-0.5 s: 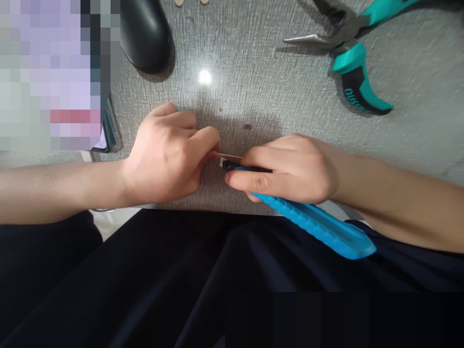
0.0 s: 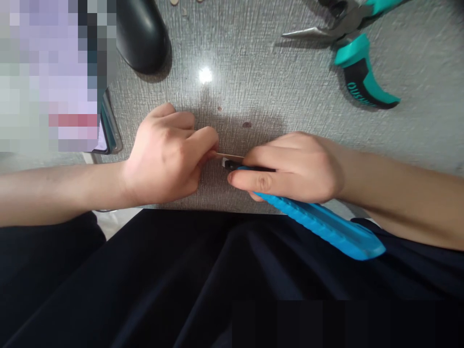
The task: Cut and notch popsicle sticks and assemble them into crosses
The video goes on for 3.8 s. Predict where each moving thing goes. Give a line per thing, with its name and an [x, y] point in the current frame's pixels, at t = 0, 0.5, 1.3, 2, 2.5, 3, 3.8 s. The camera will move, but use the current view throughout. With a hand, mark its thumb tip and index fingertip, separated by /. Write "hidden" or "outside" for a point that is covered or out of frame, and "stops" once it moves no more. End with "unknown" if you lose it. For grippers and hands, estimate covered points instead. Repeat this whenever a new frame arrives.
blue utility knife: [304, 212] [304, 215] [289, 209] [343, 113] [342, 118] [305, 146] [312, 142]
wooden popsicle stick: [223, 155] [222, 155] [223, 152] [196, 86] [252, 93] [250, 98] outside
left hand: [211, 149]/[200, 153] [208, 150]/[202, 152] [208, 150]/[204, 151] [187, 100]/[194, 111] [259, 107]/[255, 122] [263, 125]/[241, 130] outside
right hand: [226, 179]/[255, 187] [240, 186]/[239, 187] [237, 189]/[222, 177] [229, 183]/[218, 135] [347, 112]/[313, 77] [285, 129]/[287, 110] [287, 120]/[299, 101]

